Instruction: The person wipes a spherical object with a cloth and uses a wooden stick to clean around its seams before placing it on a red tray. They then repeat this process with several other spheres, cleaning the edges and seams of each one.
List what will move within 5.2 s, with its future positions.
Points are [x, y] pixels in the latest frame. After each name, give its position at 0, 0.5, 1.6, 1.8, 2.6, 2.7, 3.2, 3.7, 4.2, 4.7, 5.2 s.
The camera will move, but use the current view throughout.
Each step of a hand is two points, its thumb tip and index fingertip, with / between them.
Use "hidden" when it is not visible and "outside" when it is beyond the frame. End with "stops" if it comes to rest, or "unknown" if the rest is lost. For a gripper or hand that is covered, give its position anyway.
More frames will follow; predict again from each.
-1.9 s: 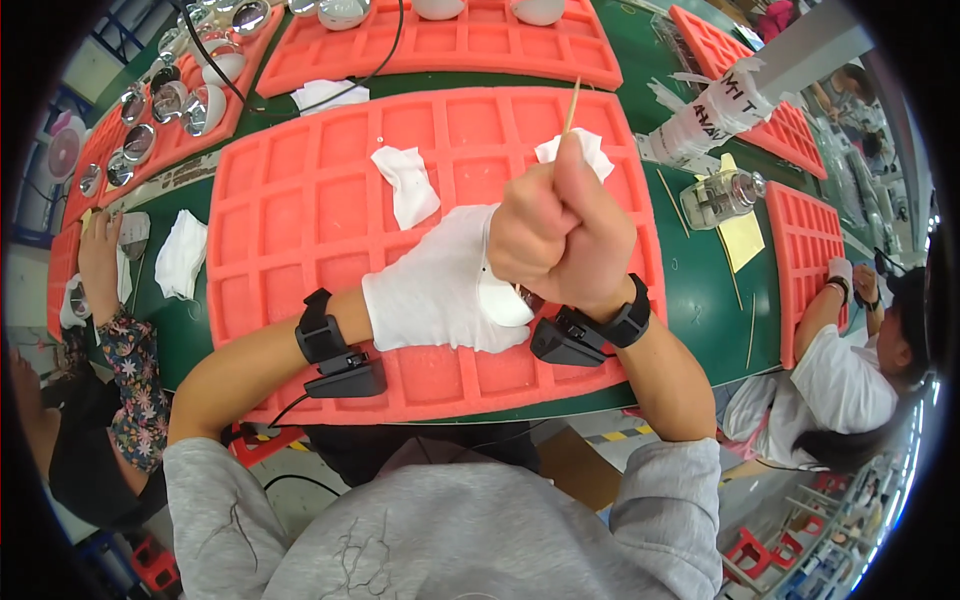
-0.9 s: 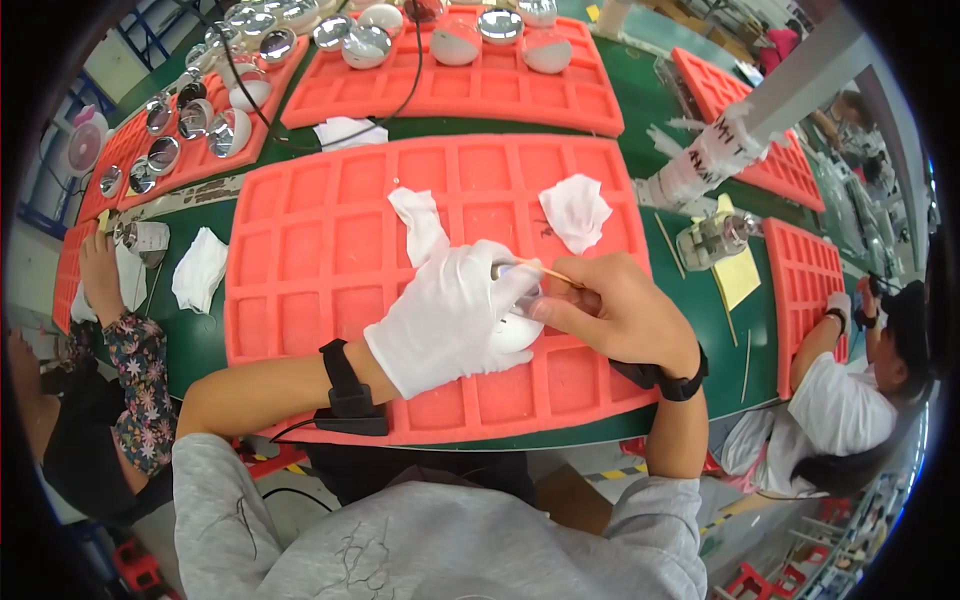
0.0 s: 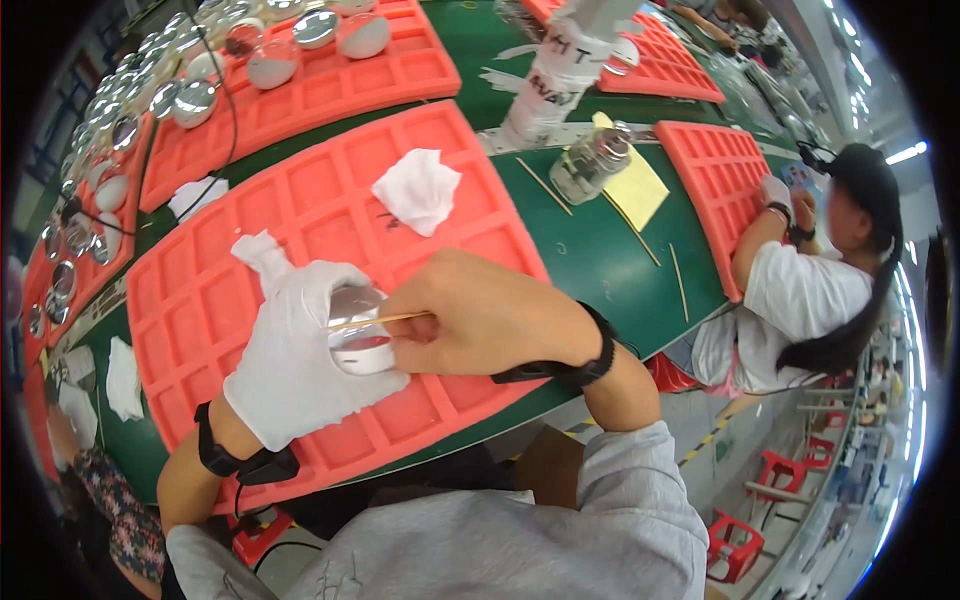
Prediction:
thin wooden stick: [387, 319] [415, 311] [391, 309] [391, 308] [430, 297] [431, 296] [436, 289] [436, 281] [441, 273] [437, 266] [445, 256]
left hand: [392, 376]/[369, 293] [394, 349]/[388, 291] [382, 364]/[379, 297] [385, 363]/[382, 296] [391, 365]/[392, 293] [391, 363]/[393, 293] [391, 365]/[391, 289] stops
right hand: [408, 350]/[415, 336] [422, 334]/[426, 328] [421, 340]/[439, 315] [428, 334]/[446, 311] [446, 320]/[458, 311] [447, 319]/[461, 307] [453, 314]/[462, 307] [456, 308]/[466, 303] [459, 302]/[472, 297] [458, 297]/[468, 295] [463, 289]/[475, 287]

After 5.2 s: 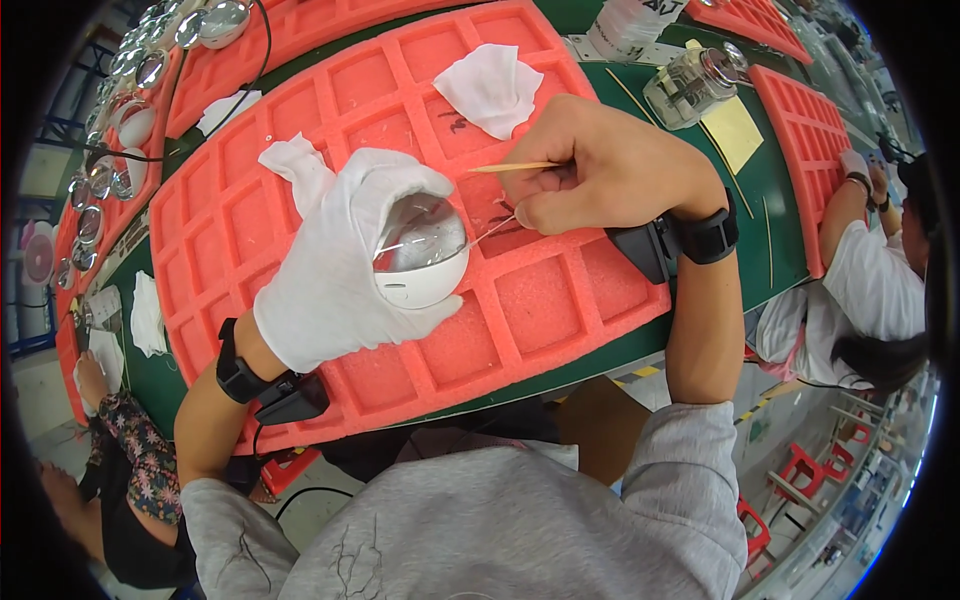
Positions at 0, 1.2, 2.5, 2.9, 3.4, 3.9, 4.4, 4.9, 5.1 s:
white and chrome sphere: [420, 252] [428, 251] [474, 251] [470, 259] [448, 261] [443, 262] [432, 262] stops
thin wooden stick: [518, 167] [512, 214] [527, 217] [528, 253] [512, 265] [517, 226] [512, 208] [531, 189] [541, 182]
left hand: [437, 307]/[446, 194] [445, 277]/[439, 204] [477, 273]/[456, 200] [488, 275]/[478, 197] [465, 294]/[468, 220] [459, 285]/[461, 218] [447, 284]/[456, 218] [447, 291]/[457, 220] [448, 292]/[459, 219]
right hand: [538, 208]/[553, 207] [520, 251]/[536, 241] [500, 261]/[531, 246] [492, 272]/[518, 261] [473, 276]/[518, 261] [482, 259]/[530, 250] [486, 248]/[543, 242] [505, 230]/[565, 222] [514, 227]/[574, 219]

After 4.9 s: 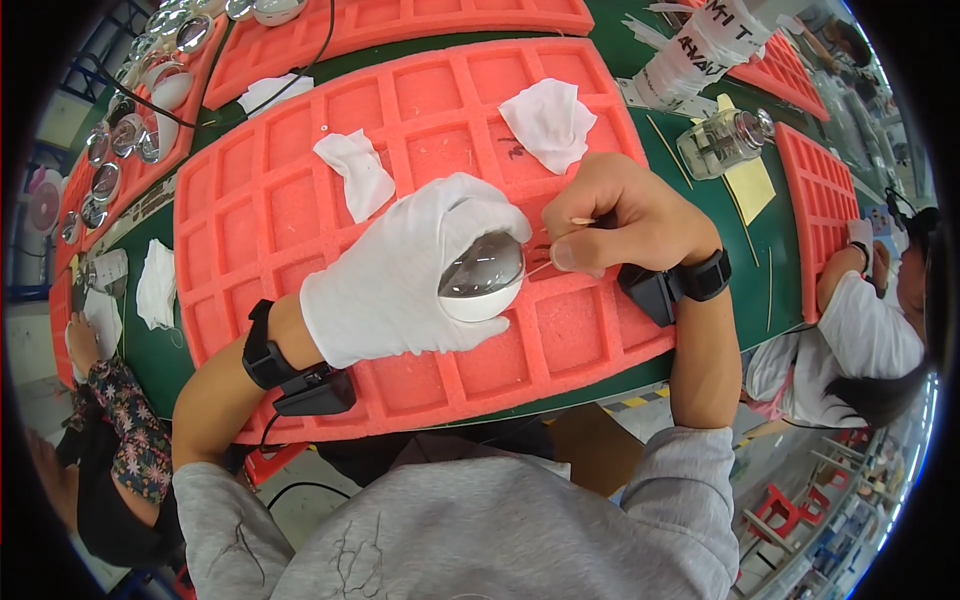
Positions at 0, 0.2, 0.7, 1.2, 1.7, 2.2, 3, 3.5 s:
white and chrome sphere: [480, 277] [481, 277] [481, 275] [483, 276] [497, 270] [530, 241] [536, 248] [535, 239]
thin wooden stick: [583, 222] [593, 217] [608, 208] [621, 204] [584, 231] [566, 209] hidden hidden
left hand: [490, 305]/[515, 240] [491, 305]/[517, 240] [493, 324]/[514, 240] [491, 303]/[516, 236] [506, 283]/[522, 223] [534, 285]/[551, 184] [549, 271]/[533, 237] [545, 267]/[522, 227]
right hand: [556, 256]/[608, 256] [565, 254]/[616, 254] [585, 247]/[633, 243] [594, 241]/[645, 235] [570, 251]/[590, 262] [544, 253]/[545, 223] [574, 265]/[571, 258] [566, 249]/[604, 242]

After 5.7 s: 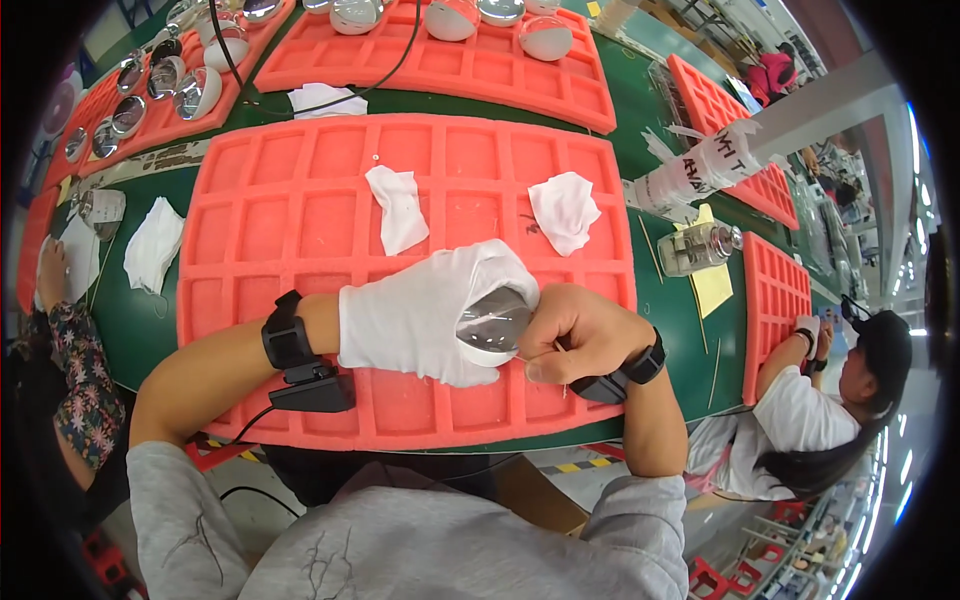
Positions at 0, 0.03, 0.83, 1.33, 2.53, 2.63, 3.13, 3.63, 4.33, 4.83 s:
white and chrome sphere: [492, 325] [492, 326] [486, 327] [488, 318] [516, 324] [510, 328] [511, 321] [518, 316] [497, 321] [494, 321]
thin wooden stick: [558, 345] [558, 346] [562, 354] hidden [568, 344] [558, 351] [548, 338] [560, 324] [562, 329] [569, 327]
left hand: [490, 371]/[525, 308] [489, 372]/[525, 308] [483, 377]/[523, 314] [487, 356]/[516, 299] [515, 335]/[527, 292] [512, 341]/[526, 293] [512, 332]/[524, 286] [516, 329]/[516, 288] [511, 357]/[525, 302] [510, 365]/[521, 304]
right hand: [527, 375]/[573, 352] [527, 375]/[573, 352] [532, 387]/[578, 365] [528, 367]/[574, 356] [535, 353]/[555, 356] [529, 359]/[545, 360] [526, 349]/[548, 343] [533, 348]/[545, 350] [521, 350]/[558, 353] [529, 357]/[562, 361]

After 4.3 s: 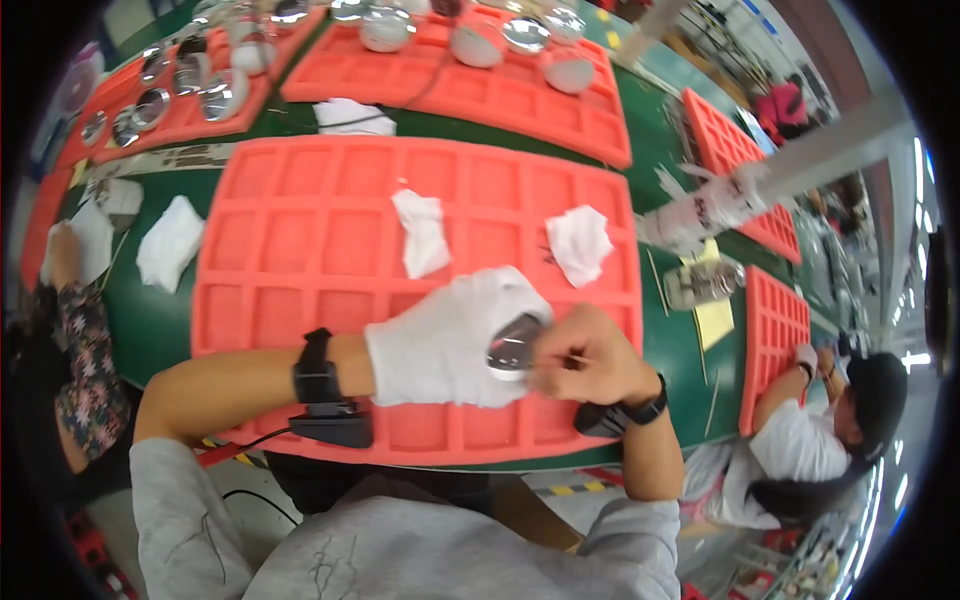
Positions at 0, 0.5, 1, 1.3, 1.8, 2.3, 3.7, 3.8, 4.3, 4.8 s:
thin wooden stick: [574, 358] [581, 357] [586, 359] [617, 331] [596, 328] [577, 325] [568, 360] [574, 359] [606, 353] [716, 327]
left hand: [525, 383]/[542, 332] [524, 390]/[538, 333] [515, 398]/[538, 338] [513, 405]/[542, 337] [520, 388]/[542, 324] [516, 368]/[546, 306] [512, 377]/[539, 324] stops
right hand: [535, 377]/[569, 381] [542, 384]/[573, 389] [553, 387]/[576, 398] [573, 385]/[588, 398] [557, 367]/[566, 381] [550, 331]/[572, 337] [541, 380]/[584, 368] [546, 381]/[589, 367] [572, 375]/[614, 360] [635, 352]/[663, 358]

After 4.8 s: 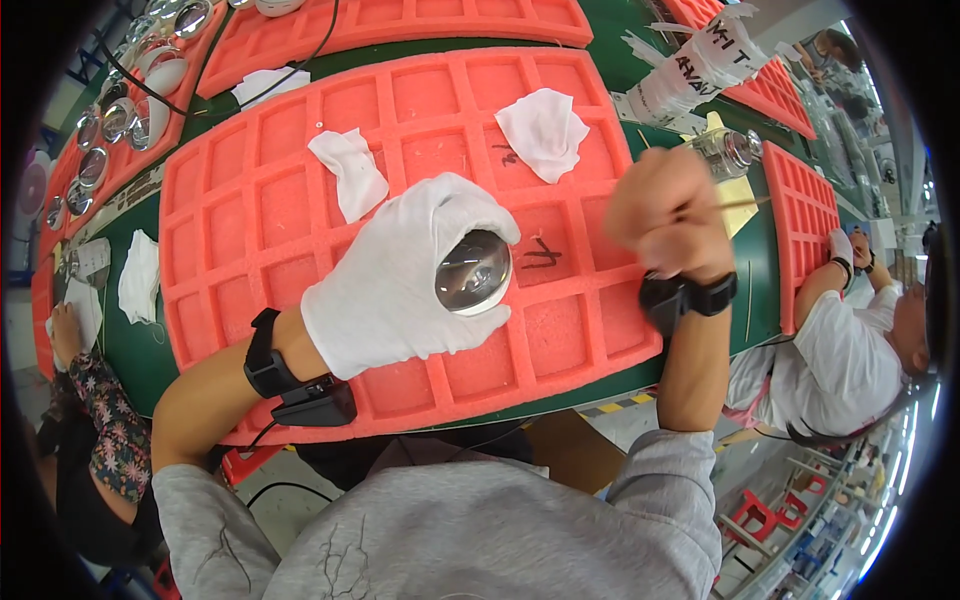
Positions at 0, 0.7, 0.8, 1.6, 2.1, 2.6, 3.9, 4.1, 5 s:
white and chrome sphere: [473, 273] [469, 277] [468, 274] [474, 281] [468, 281] [461, 277] [459, 284] stops
thin wooden stick: [735, 206] [585, 219] [580, 214] [431, 416] [439, 424] [438, 426] [440, 437] [444, 438] [438, 444]
left hand: [492, 311]/[504, 243] [477, 324]/[498, 237] [473, 320]/[490, 227] [491, 329]/[518, 242] [482, 313]/[525, 265] [473, 325]/[519, 268] [474, 332]/[520, 275] stops
right hand: [633, 253]/[674, 255] [562, 236]/[598, 244] [551, 247]/[591, 249] [379, 450]/[445, 426] [387, 458]/[459, 424] [393, 485]/[466, 437] [398, 508]/[449, 454] [405, 511]/[455, 463] [400, 519]/[450, 469]

